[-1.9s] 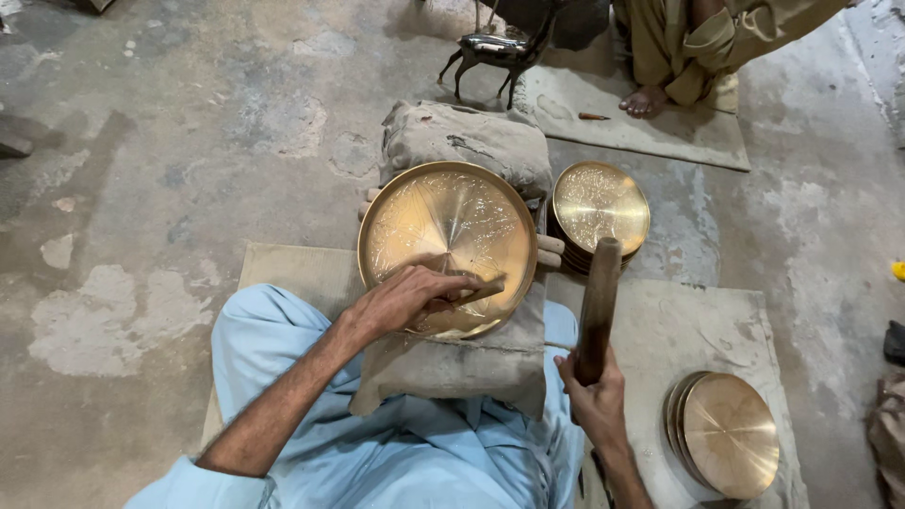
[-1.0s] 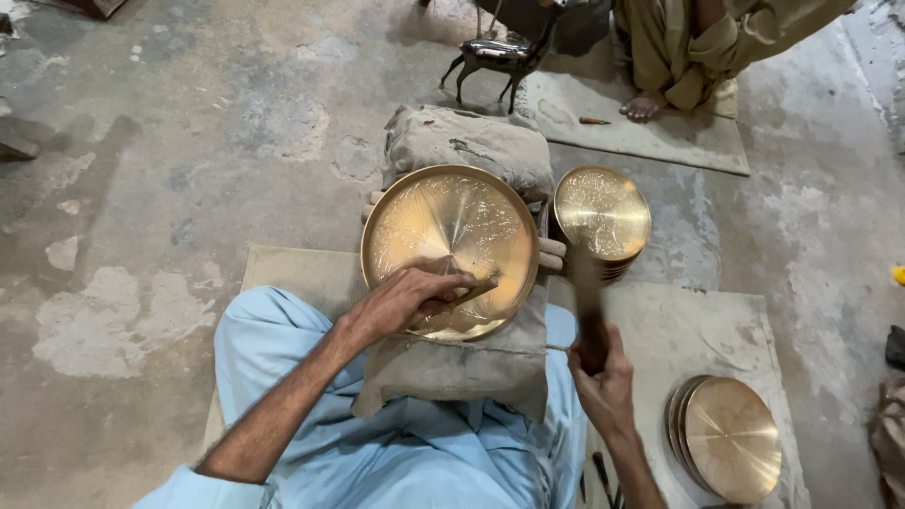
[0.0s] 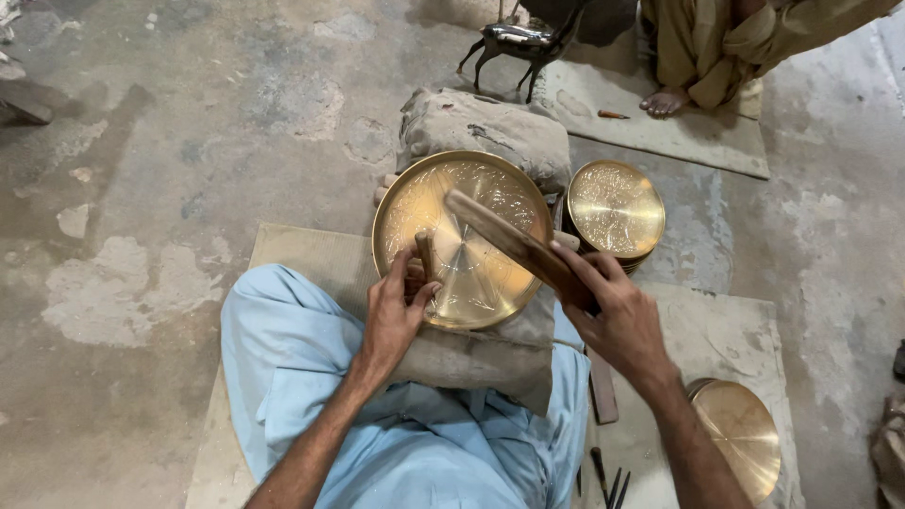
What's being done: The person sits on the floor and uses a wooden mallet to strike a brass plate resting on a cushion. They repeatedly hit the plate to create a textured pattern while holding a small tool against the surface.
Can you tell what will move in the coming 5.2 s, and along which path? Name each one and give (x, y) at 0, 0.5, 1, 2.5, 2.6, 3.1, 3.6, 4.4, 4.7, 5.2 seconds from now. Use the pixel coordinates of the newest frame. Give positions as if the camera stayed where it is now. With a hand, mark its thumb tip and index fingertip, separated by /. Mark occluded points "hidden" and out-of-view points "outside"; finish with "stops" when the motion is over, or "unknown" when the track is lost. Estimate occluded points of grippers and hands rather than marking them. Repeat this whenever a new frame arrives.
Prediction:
long dark wooden mallet stick: (544, 263) (550, 240) (551, 236) (568, 287) (564, 285) (574, 301) (567, 327) (575, 373) (560, 340) (567, 290)
small engraving chisel: (427, 262) (425, 265) (428, 261) (468, 263) (469, 264) (475, 268) (483, 282) (489, 299) (484, 281) (461, 263)
left hand: (438, 285)/(419, 247) (435, 286)/(418, 249) (435, 284)/(421, 250) (457, 282)/(474, 245) (457, 283)/(474, 246) (459, 285)/(483, 250) (462, 292)/(494, 269) (464, 291)/(497, 284) (461, 291)/(493, 267) (449, 282)/(465, 245)
right hand: (562, 301)/(560, 244) (569, 250)/(523, 207) (565, 246)/(525, 207) (562, 322)/(585, 277) (565, 324)/(585, 277) (580, 328)/(582, 273) (569, 361)/(590, 314) (561, 389)/(597, 352) (568, 377)/(585, 329) (583, 323)/(575, 265)

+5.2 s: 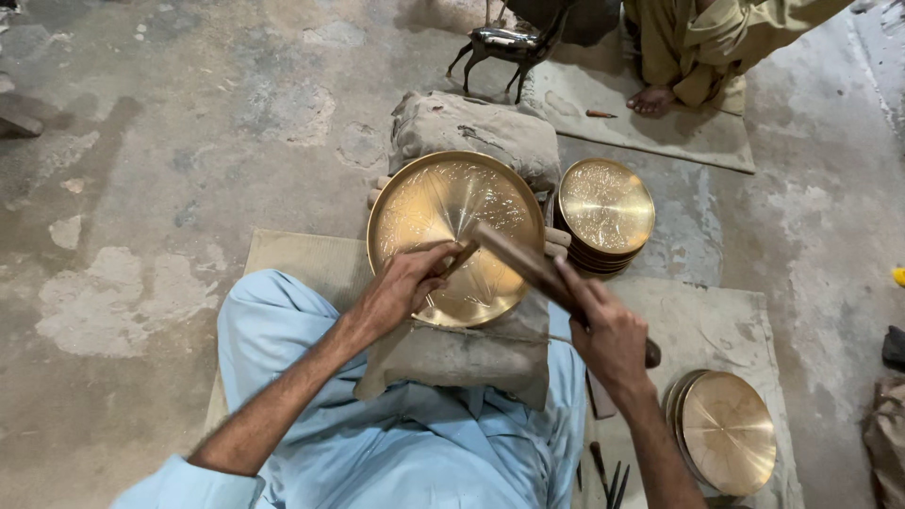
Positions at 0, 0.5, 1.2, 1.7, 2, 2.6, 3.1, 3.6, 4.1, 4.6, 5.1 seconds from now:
long dark wooden mallet stick: (560, 288) (560, 271) (555, 281) (570, 292) (570, 285) (585, 286) (586, 347) (620, 327) (553, 247) (558, 234) (528, 223)
small engraving chisel: (455, 264) (443, 257) (459, 264) (462, 264) (464, 266) (472, 276) (480, 296) (435, 248) (431, 258) (428, 263) (411, 269)
left hand: (443, 283)/(458, 247) (441, 281)/(446, 242) (450, 286)/(463, 248) (451, 286)/(467, 248) (450, 285)/(469, 246) (450, 292)/(480, 259) (456, 296)/(487, 282) (439, 274)/(434, 231) (439, 281)/(426, 242) (436, 280)/(425, 244) (430, 283)/(405, 258)
right hand: (577, 321)/(567, 264) (576, 295)/(550, 236) (569, 323)/(574, 265) (582, 318)/(579, 259) (579, 313)/(575, 258) (569, 327)/(585, 284) (565, 369)/(585, 347) (578, 355)/(606, 332) (548, 304)/(566, 251) (556, 260)/(530, 208) (529, 245)/(486, 201)

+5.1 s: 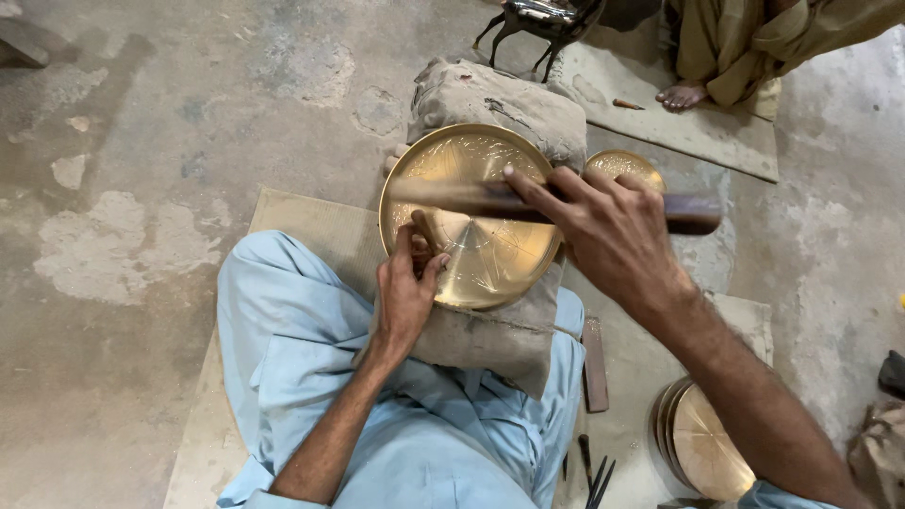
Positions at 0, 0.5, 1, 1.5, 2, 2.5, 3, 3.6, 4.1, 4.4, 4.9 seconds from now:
long dark wooden mallet stick: (559, 202) (530, 207) (535, 200) (574, 218) (564, 217) (586, 244) (584, 245) (587, 227) (581, 220) (567, 213) (557, 211)
small engraving chisel: (427, 238) (416, 253) (423, 240) (453, 237) (461, 241) (448, 230) (455, 232) (452, 235) (447, 234) (439, 239) (425, 249)
left hand: (445, 255)/(422, 226) (441, 257)/(399, 218) (448, 259)/(425, 240) (455, 258)/(454, 221) (454, 263)/(463, 219) (448, 252)/(449, 213) (456, 259)/(455, 216) (450, 255)/(453, 219) (452, 257)/(443, 219) (450, 256)/(434, 224) (443, 259)/(414, 229)
right hand: (554, 225)/(517, 174) (527, 217)/(482, 182) (538, 214)/(496, 172) (578, 243)/(558, 184) (584, 248)/(573, 195) (601, 266)/(574, 213) (590, 265)/(571, 217) (582, 249)/(567, 194) (583, 240)/(552, 188) (566, 237)/(542, 180) (556, 220)/(511, 184)

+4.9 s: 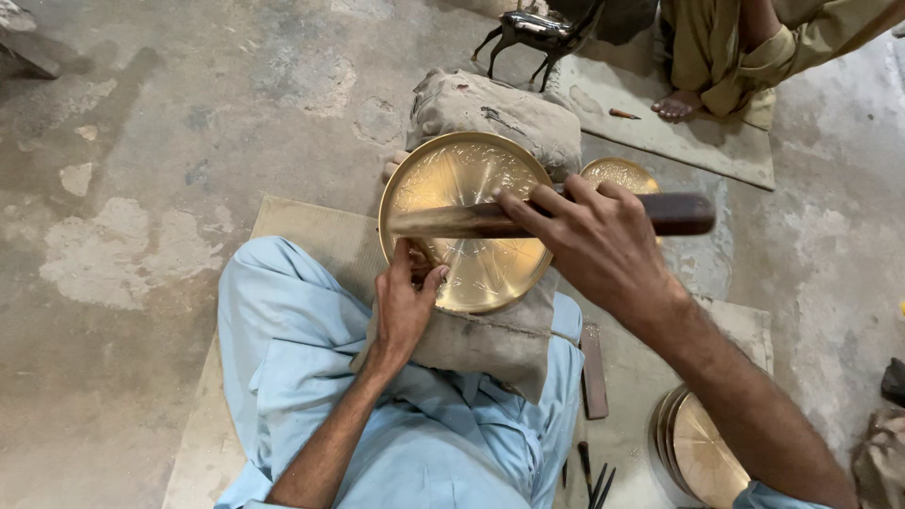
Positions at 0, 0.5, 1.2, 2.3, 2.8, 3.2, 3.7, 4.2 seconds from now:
long dark wooden mallet stick: (553, 219) (544, 223) (578, 243) (581, 230) (568, 220) (574, 229) (583, 244) (596, 266)
small engraving chisel: (426, 257) (421, 259) (457, 250) (447, 244) (436, 247) (447, 244) (458, 250) (469, 252)
left hand: (444, 267)/(415, 238) (443, 269)/(411, 241) (455, 270)/(463, 230) (450, 267)/(447, 229) (450, 268)/(432, 235) (453, 271)/(446, 232) (460, 274)/(459, 233) (461, 275)/(471, 232)
right hand: (552, 228)/(508, 193) (533, 233)/(490, 193) (585, 267)/(577, 213) (575, 260)/(558, 198) (567, 248)/(542, 189) (575, 257)/(562, 194) (590, 265)/(578, 216) (601, 288)/(599, 233)

